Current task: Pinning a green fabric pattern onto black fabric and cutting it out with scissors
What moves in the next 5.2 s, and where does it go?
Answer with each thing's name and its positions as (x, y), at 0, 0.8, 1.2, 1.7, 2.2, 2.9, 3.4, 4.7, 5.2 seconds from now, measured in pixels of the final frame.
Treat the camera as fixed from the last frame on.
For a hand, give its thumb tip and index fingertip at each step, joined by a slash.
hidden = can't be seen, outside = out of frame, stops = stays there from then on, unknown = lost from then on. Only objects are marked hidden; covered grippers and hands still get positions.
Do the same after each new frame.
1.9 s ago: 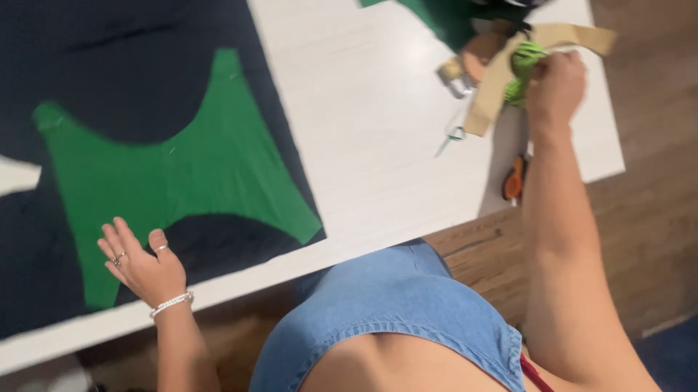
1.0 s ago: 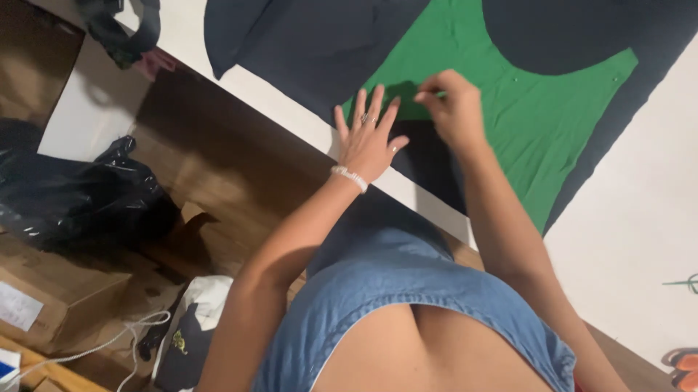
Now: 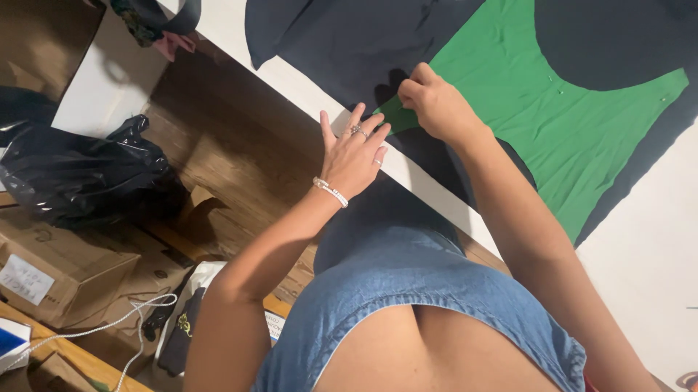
left hand: (381, 148)/(386, 128) (384, 140)/(389, 127) (375, 142)/(381, 132) (393, 169)/(390, 122) (404, 151)/(392, 110) (499, 171)/(498, 141) (569, 173)/(572, 124) (538, 260)/(558, 255) (534, 256)/(553, 252)
right hand: (407, 98)/(410, 98) (394, 113)/(402, 107) (399, 113)/(402, 97) (597, 28)/(612, 20) outside outside unknown

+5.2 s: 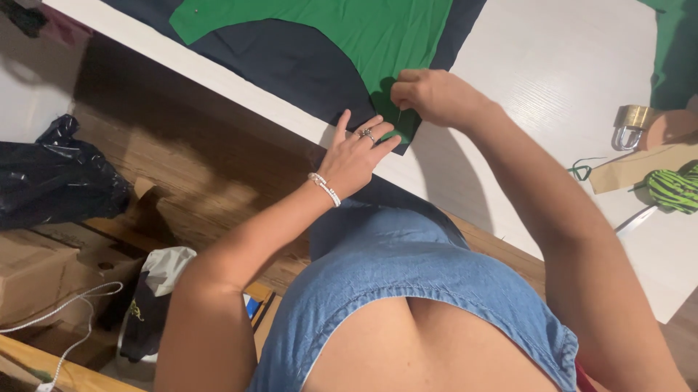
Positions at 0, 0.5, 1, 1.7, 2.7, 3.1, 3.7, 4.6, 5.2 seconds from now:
orange-handled scissors: (631, 223) (631, 223) (631, 223) (631, 223) (631, 223) (631, 223) (631, 223) (490, 200) (391, 184)
left hand: (377, 147)/(397, 139) (378, 149)/(396, 140) (372, 148)/(391, 137) (371, 147)/(391, 135) (379, 158)/(400, 146) (376, 159)/(399, 144) (397, 177)/(407, 127) (317, 123)/(336, 103) (361, 174)/(386, 148)
right hand: (398, 109)/(403, 102) (397, 118)/(405, 113) (399, 115)/(402, 117) (392, 127)/(394, 119) (393, 130)/(399, 117) (387, 123)/(393, 115) (578, 267)/(589, 265) unknown

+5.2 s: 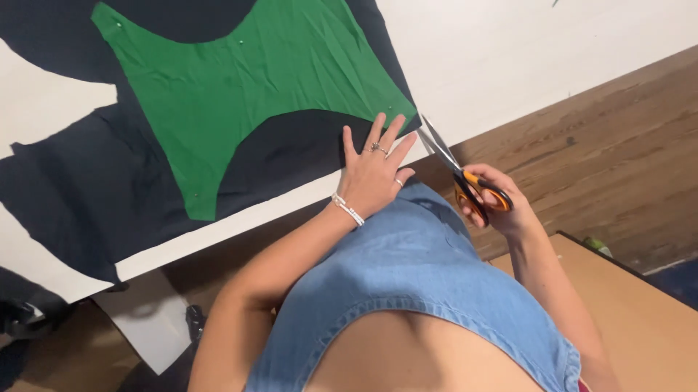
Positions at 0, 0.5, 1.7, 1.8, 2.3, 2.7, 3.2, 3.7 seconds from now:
orange-handled scissors: (461, 174) (462, 158) (448, 142) (446, 137) (439, 134) (436, 132) (430, 126) (458, 146)
left hand: (415, 172)/(414, 136) (425, 162)/(423, 129) (424, 161)/(424, 128) (424, 160)/(424, 128) (425, 161)/(424, 128) (424, 161)/(425, 128) (420, 163)/(423, 129) (402, 160)/(415, 132)
right hand: (485, 197)/(464, 172) (481, 179)/(462, 150) (462, 173)/(451, 140) (459, 170)/(448, 136) (448, 167)/(439, 134) (443, 164)/(436, 131) (437, 156)/(431, 124) (477, 178)/(463, 152)

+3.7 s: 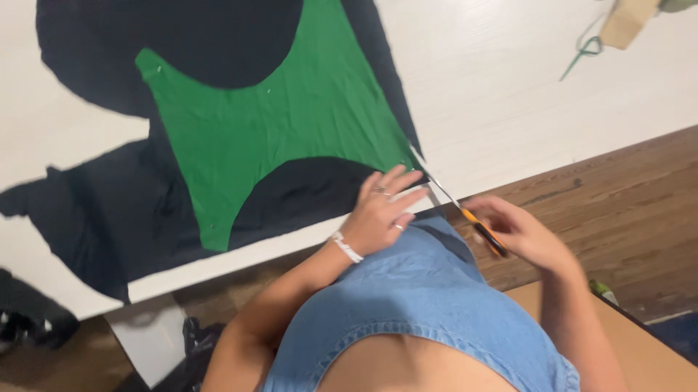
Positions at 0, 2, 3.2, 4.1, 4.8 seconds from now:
orange-handled scissors: (462, 209) (557, 132) stops
left hand: (409, 212)/(422, 189) (377, 120)/(385, 102) (373, 91)/(380, 87) (364, 68)/(370, 75) (373, 66)/(379, 64)
right hand: (480, 237)/(467, 209) (678, 9)/(632, 39) (387, 107)/(393, 108) (387, 96)/(389, 98) (382, 96)/(388, 97)

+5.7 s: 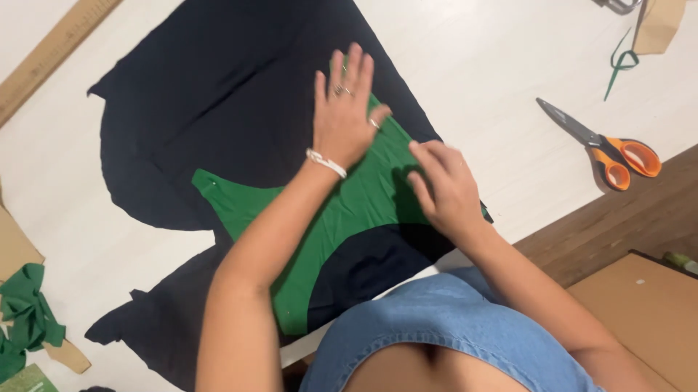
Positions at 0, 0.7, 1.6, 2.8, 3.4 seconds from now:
orange-handled scissors: (601, 146) (601, 146) (617, 199) (506, 224) (492, 221)
left hand: (389, 109)/(368, 57) (416, 188)/(400, 145) (450, 198)/(482, 182) (407, 223)/(420, 214) (395, 217)/(401, 207)
right hand: (414, 172)/(414, 144) (634, 182)/(614, 172) (635, 226)/(625, 199) (526, 250)/(505, 220) (508, 247)/(493, 217)

